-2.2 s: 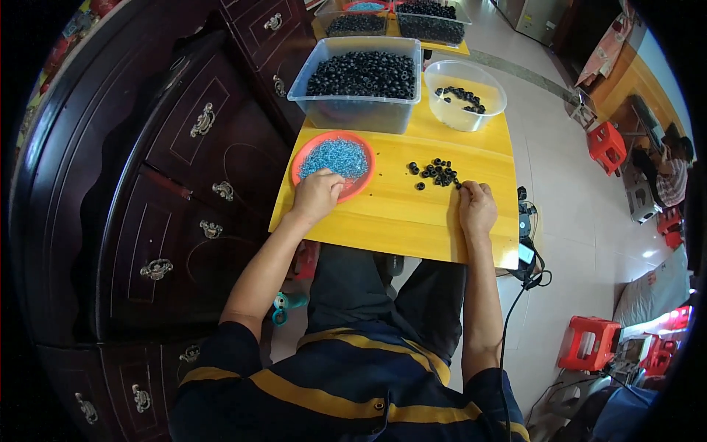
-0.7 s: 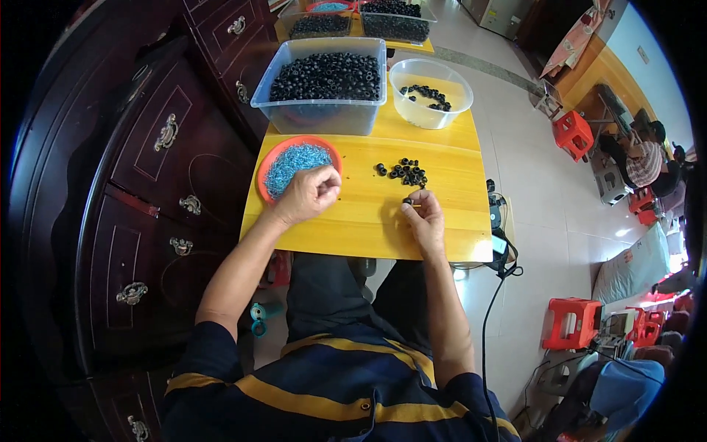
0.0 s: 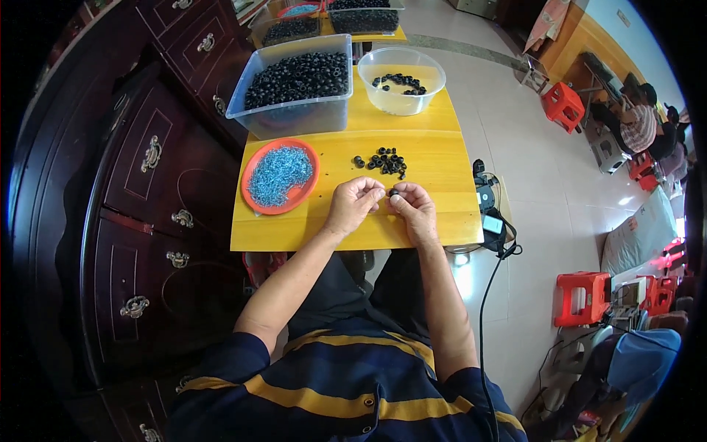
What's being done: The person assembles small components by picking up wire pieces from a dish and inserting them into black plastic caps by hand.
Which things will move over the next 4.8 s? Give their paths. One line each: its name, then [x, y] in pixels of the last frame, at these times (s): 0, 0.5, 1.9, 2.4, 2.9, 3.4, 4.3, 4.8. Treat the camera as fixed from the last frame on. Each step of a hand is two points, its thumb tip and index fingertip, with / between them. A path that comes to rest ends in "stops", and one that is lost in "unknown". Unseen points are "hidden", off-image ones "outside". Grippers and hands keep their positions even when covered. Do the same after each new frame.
black plastic cap: [393, 192] [395, 196] [418, 198] [417, 199] [415, 189] [402, 195] stops
left hand: [381, 191]/[383, 191] [393, 195]/[391, 194] [404, 180]/[397, 179] [401, 178]/[397, 177] [377, 188]/[376, 181] [390, 198]/[393, 191] [396, 201]/[396, 197] [395, 202]/[393, 198]
right hand: [394, 198]/[397, 188] [395, 201]/[397, 194] [424, 202]/[421, 193] [423, 202]/[420, 194] [420, 193]/[418, 185] [408, 198]/[405, 189] stops

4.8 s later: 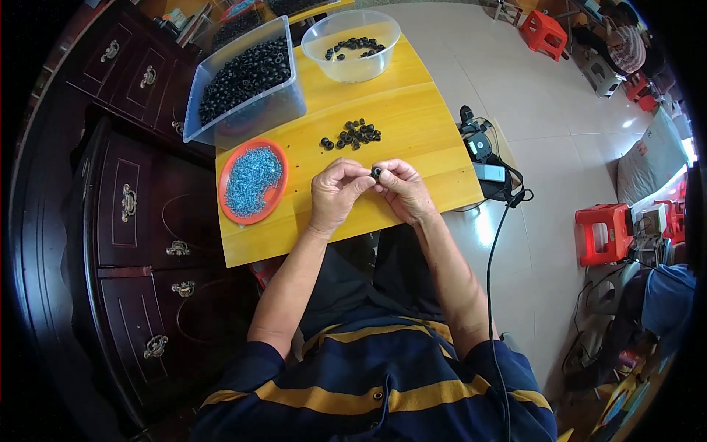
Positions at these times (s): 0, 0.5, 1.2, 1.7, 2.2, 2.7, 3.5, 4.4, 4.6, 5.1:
black plastic cap: [376, 172] [372, 179] [380, 186] [387, 183] [387, 185] [387, 187] [352, 186] hidden hidden hidden
left hand: [371, 178]/[368, 175] [371, 188]/[373, 172] [381, 198]/[381, 180] [390, 191]/[388, 176] [388, 196]/[390, 177] [383, 193]/[384, 182] [351, 193]/[353, 186] [276, 169]/[275, 170] [269, 192]/[268, 189] [278, 189]/[276, 188]
right hand: [384, 173]/[380, 167] [381, 178]/[376, 172] [393, 182]/[370, 181] [401, 182]/[375, 180] [400, 183]/[370, 180] [397, 182]/[373, 185] [359, 188]/[352, 188] [365, 176]/[361, 176] [361, 155]/[362, 151] [343, 148]/[342, 140]

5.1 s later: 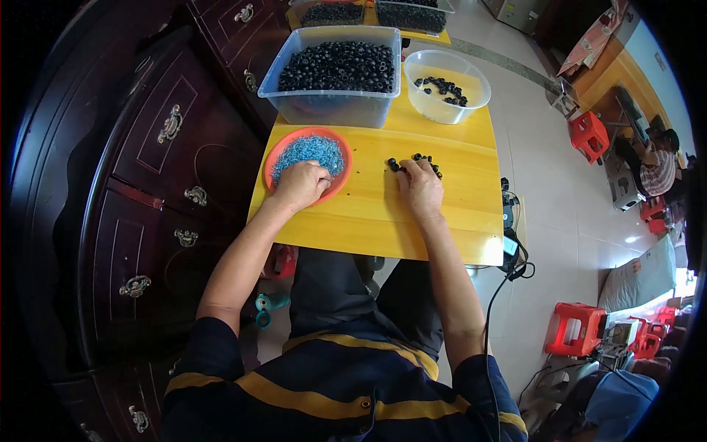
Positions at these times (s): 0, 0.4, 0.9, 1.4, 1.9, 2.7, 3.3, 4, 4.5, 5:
black plastic cap: hidden [400, 175] [413, 198] [421, 200] [421, 200] [440, 202] [449, 200] [439, 202] [452, 200] [450, 201]
small blue wire piece: hidden hidden hidden hidden [355, 183] [425, 196] [446, 199] hidden hidden hidden
left hand: [327, 183]/[325, 182] [329, 183]/[325, 182] [333, 172]/[324, 176] [327, 181]/[322, 185] [350, 182]/[348, 183] [420, 198]/[423, 192] [439, 200]/[445, 192] [437, 199]/[444, 189] [401, 189]/[402, 178] [414, 179]/[411, 178]
right hand: [403, 173]/[404, 165] [398, 178]/[404, 173] [408, 202]/[416, 193] [415, 205]/[420, 196] [417, 206]/[420, 195] [437, 207]/[439, 197] [454, 206]/[453, 196] [444, 204]/[439, 198] [460, 205]/[454, 192] [456, 205]/[451, 194]

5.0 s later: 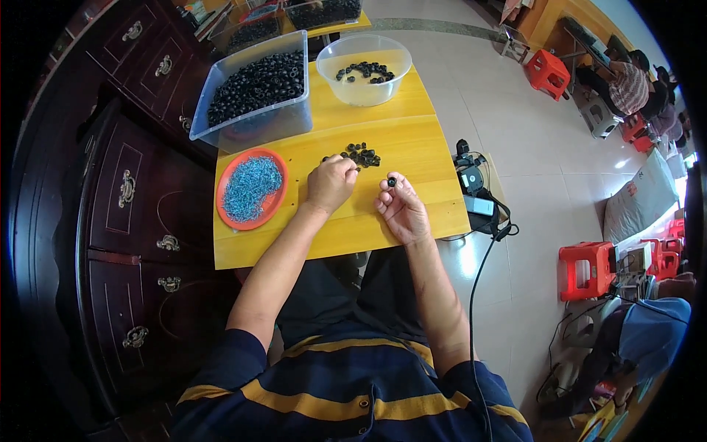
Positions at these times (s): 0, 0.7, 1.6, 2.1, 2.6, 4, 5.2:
black plastic cap: [392, 181] [389, 182] [381, 185] [376, 187] [374, 190] [368, 206] [368, 204]
left hand: [354, 171]/[352, 171] [351, 179]/[351, 172] [375, 187]/[376, 182] [370, 188]/[369, 187] [368, 192]/[365, 190] [367, 215]/[369, 201] [369, 211]/[368, 199]
right hand: [399, 184]/[392, 174] [396, 184]/[390, 174] [388, 186]/[383, 178] [380, 190]/[379, 181] [380, 190]/[374, 186] [375, 202]/[378, 196] [377, 197]/[377, 196]

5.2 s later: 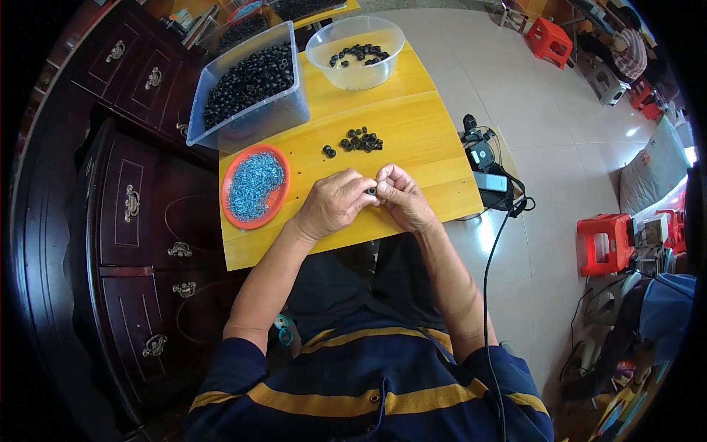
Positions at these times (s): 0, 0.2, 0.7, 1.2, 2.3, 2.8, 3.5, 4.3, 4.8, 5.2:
black plastic cap: hidden hidden hidden hidden hidden hidden [347, 152] [367, 112] [361, 111] [361, 111]
left hand: [374, 199]/[371, 186] [369, 200]/[366, 186] [364, 202]/[365, 188] [358, 169]/[357, 165] [270, 204]/[268, 205] [276, 196]/[277, 203] [293, 198]/[291, 198] [352, 123]/[352, 115] [348, 113]/[347, 109] [350, 112]/[349, 107]
right hand: [381, 183]/[382, 182] [373, 188]/[376, 184] [368, 191]/[373, 188] [372, 184]/[371, 185] [365, 147]/[361, 138] [336, 157]/[340, 150] [348, 154]/[349, 146] [370, 111]/[367, 104] [364, 111]/[362, 107] [365, 110]/[361, 104]

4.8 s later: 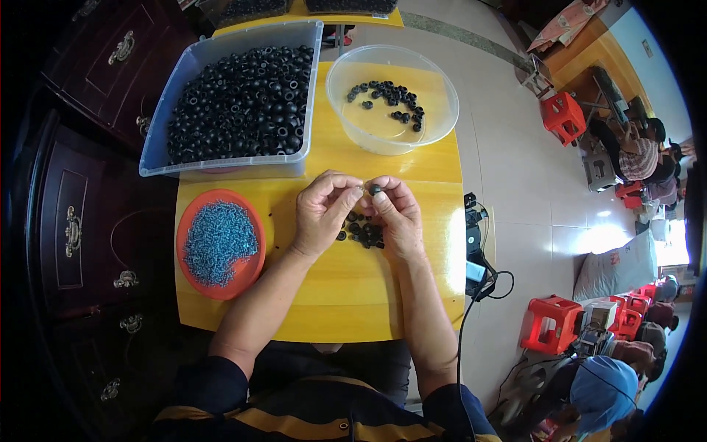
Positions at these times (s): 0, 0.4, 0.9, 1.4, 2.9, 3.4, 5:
black plastic cap: [374, 189] [374, 190] [373, 193] [408, 214] [435, 259] [389, 273] [391, 275]
small blue wire piece: [365, 188] [366, 189] [337, 198] [307, 207] hidden hidden hidden
left hand: [359, 191]/[360, 187] [362, 192]/[364, 186] [365, 199]/[362, 193] [304, 225]/[304, 218] [396, 297]/[391, 292] [371, 276]/[376, 269] [379, 239]/[380, 237]
right hand: [378, 192]/[376, 183] [381, 192]/[376, 179] [378, 195]/[373, 188] [419, 218]/[411, 209] [440, 266]/[437, 254] [394, 278]/[395, 267] [400, 279]/[393, 269]

